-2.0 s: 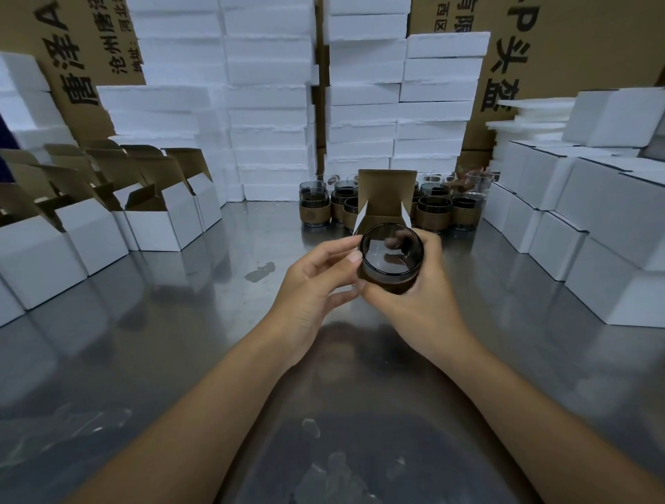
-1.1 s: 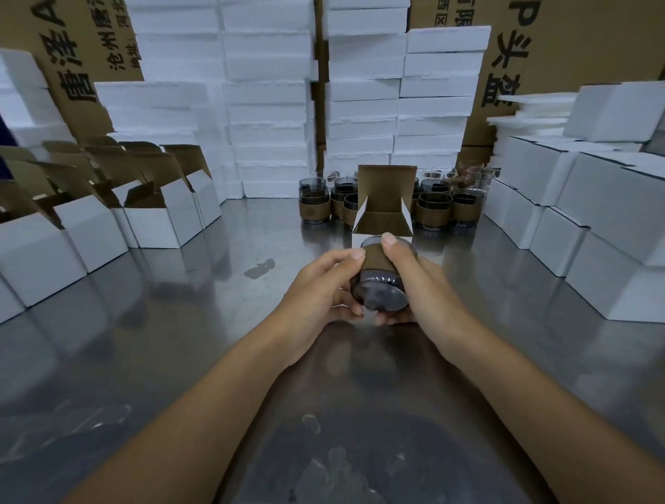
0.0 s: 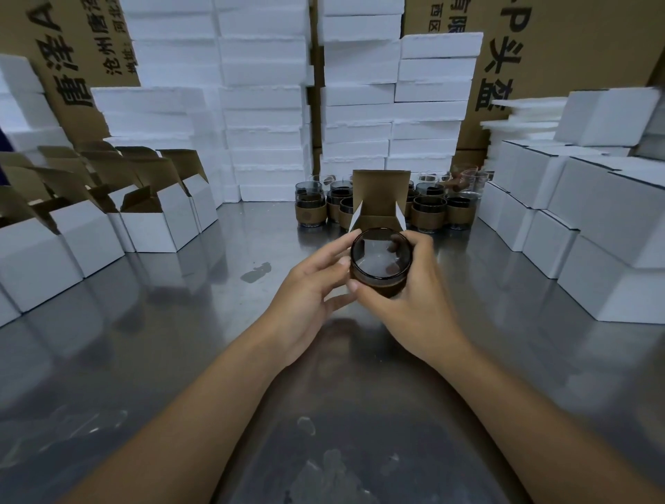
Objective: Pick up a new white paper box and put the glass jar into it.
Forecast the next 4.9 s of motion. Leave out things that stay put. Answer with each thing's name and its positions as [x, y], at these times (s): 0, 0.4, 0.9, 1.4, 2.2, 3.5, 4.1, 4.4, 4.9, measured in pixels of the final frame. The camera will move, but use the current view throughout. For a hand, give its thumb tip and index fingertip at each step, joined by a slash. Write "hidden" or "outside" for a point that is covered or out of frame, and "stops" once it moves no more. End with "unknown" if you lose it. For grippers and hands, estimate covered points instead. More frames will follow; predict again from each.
glass jar with brown sleeve: [380, 261] [397, 243] [391, 228] [393, 223] [404, 222] hidden hidden hidden hidden
white paper box: [378, 218] [378, 218] [379, 259] [392, 281] [389, 284] [393, 282] [394, 283] [392, 285] [385, 290]
left hand: [348, 260]/[364, 230] [348, 256]/[366, 235] [362, 260]/[359, 234] [375, 261]/[372, 264] [380, 268]/[372, 268] [362, 253]/[380, 246] [358, 258]/[356, 233] [347, 236]/[369, 239] [367, 252]/[360, 245]
right hand: [347, 282]/[384, 235] [365, 263]/[413, 217] [365, 248]/[401, 202] [385, 230]/[399, 210] [379, 244]/[392, 237] [410, 243]/[417, 224] [417, 244]/[407, 239] [404, 229]/[397, 232] [392, 241]/[392, 233]

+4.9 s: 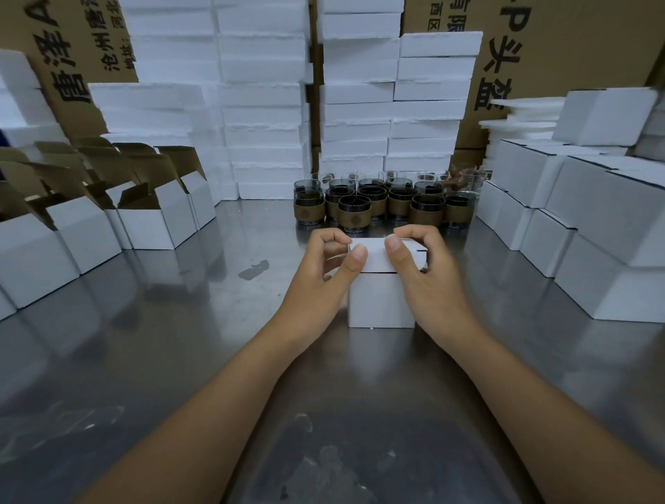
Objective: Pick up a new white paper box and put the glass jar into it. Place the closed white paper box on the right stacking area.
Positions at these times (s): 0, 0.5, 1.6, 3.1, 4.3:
white paper box: [382, 285] [380, 283] [375, 278] [537, 107] [536, 113]
left hand: [365, 249]/[358, 242] [356, 253]/[355, 240] [346, 252]/[352, 240] [328, 262]/[347, 265] [343, 250]/[353, 254]
right hand: [390, 238]/[390, 231] [377, 244]/[388, 238] [346, 272]/[405, 218] [518, 97]/[555, 70] [370, 237]/[369, 210]

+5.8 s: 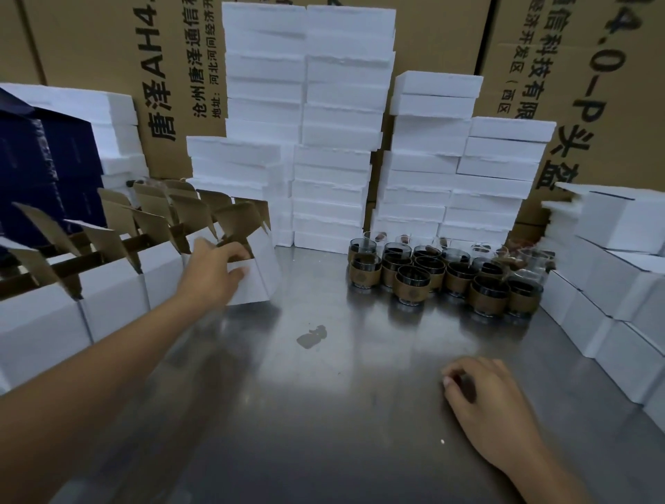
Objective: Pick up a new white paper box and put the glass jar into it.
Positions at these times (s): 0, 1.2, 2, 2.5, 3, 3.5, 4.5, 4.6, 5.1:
white paper box: [243, 268] [411, 341] [417, 339] [418, 340] [434, 345] stops
glass jar with brown sleeve: [488, 297] [488, 297] [488, 297] [506, 322] [482, 375] [473, 381] [477, 375] [475, 377] [482, 388]
left hand: [245, 265]/[248, 256] [407, 346]/[405, 328] [412, 342]/[410, 327] [409, 343]/[411, 313] [457, 380]/[458, 373] [454, 378]/[453, 376] [438, 369]/[446, 369] [433, 369]/[450, 362] [433, 379]/[462, 383]
right hand: [443, 383]/[442, 385] [452, 355]/[447, 324] [485, 311]/[496, 286] [494, 307]/[517, 310] [496, 350]/[469, 355] [490, 362]/[448, 359] [503, 349]/[458, 348] [503, 366]/[466, 347] [451, 390]/[494, 346]

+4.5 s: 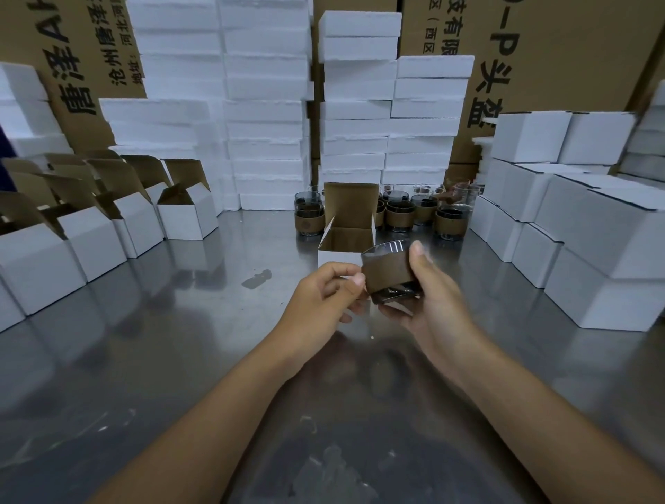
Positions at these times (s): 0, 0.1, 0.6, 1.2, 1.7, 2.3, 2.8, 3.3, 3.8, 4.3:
glass jar with brown sleeve: [392, 271] [389, 273] [395, 279] [384, 269] [381, 264] [391, 264] [394, 276] [392, 263] [393, 258] [391, 258]
left hand: [359, 273]/[367, 273] [356, 275]/[372, 268] [359, 285]/[383, 284] [357, 280]/[366, 245] [340, 284]/[358, 249] [349, 280]/[370, 246] [356, 285]/[374, 246] [351, 281]/[371, 239] [334, 272]/[359, 240] [345, 273]/[342, 239]
right hand: [408, 242]/[380, 256] [402, 250]/[385, 253] [364, 282]/[401, 241] [357, 294]/[390, 238] [361, 297]/[386, 227] [403, 250]/[394, 245] [411, 244]/[378, 267] [405, 258]/[401, 250] [372, 277]/[408, 231] [375, 273]/[403, 224]

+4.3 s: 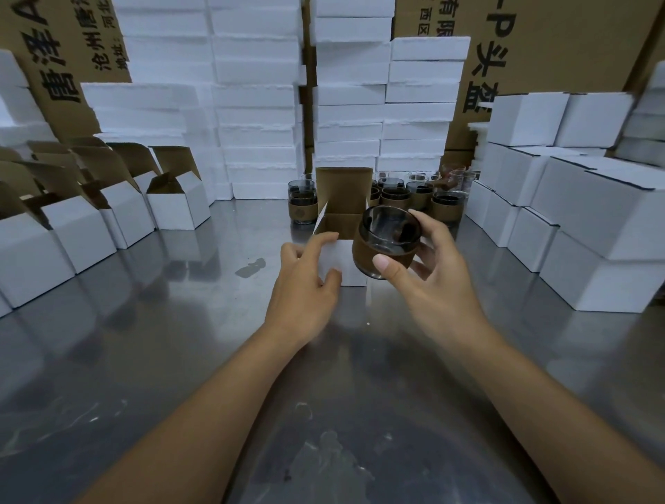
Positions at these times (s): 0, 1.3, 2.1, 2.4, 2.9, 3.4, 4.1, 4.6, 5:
white paper box: [341, 239] [378, 291] [375, 289] [377, 284] [377, 286] [379, 288] [374, 291] [372, 290] [370, 288]
glass jar with brown sleeve: [387, 242] [389, 235] [375, 266] [375, 266] hidden hidden hidden hidden hidden
left hand: [340, 259]/[337, 225] [389, 279]/[359, 275] [380, 268]/[370, 256] [346, 238]/[363, 248] [351, 248]/[367, 257] [340, 243]/[356, 243] [366, 262]/[353, 243] [349, 257]/[348, 227] [347, 260]/[339, 217]
right hand: [370, 258]/[398, 208] [379, 256]/[385, 243] [387, 246]/[375, 237] [407, 236]/[421, 216] [391, 250]/[396, 213] [401, 255]/[395, 248] [377, 256]/[375, 238] [398, 246]/[377, 245] [396, 246]/[391, 223]

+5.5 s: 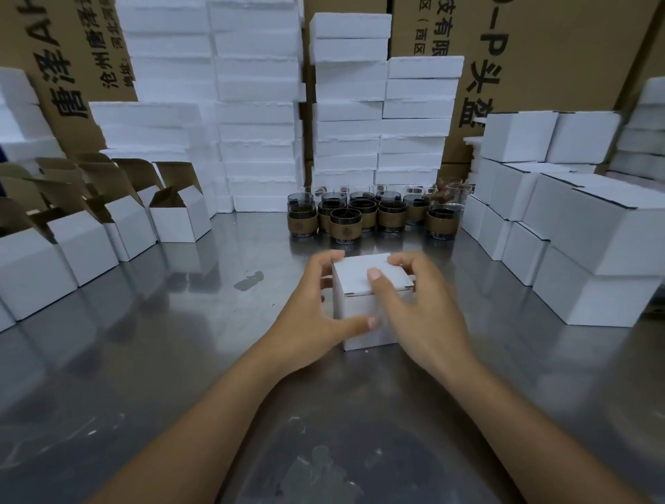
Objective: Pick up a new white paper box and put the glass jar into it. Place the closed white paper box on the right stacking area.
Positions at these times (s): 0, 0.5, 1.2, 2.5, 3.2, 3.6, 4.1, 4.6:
white paper box: [371, 299] [366, 292] [553, 58] [544, 130] [512, 134] stops
white paper box: [180, 213] [180, 213] [180, 213] [180, 213] [180, 213] [180, 213] [180, 212] [269, 209]
left hand: [382, 314]/[349, 249] [380, 322]/[341, 239] [355, 290]/[351, 261] [349, 291]/[356, 284] [305, 268]/[312, 261] [201, 225]/[205, 219] [174, 220]/[174, 208] [246, 212]/[260, 210]
right hand: [376, 269]/[384, 257] [343, 304]/[387, 245] [539, 39]/[584, 9] [514, 110]/[554, 78] [347, 277]/[343, 278] [351, 285]/[345, 282] [350, 293]/[344, 288] [347, 280]/[340, 277]

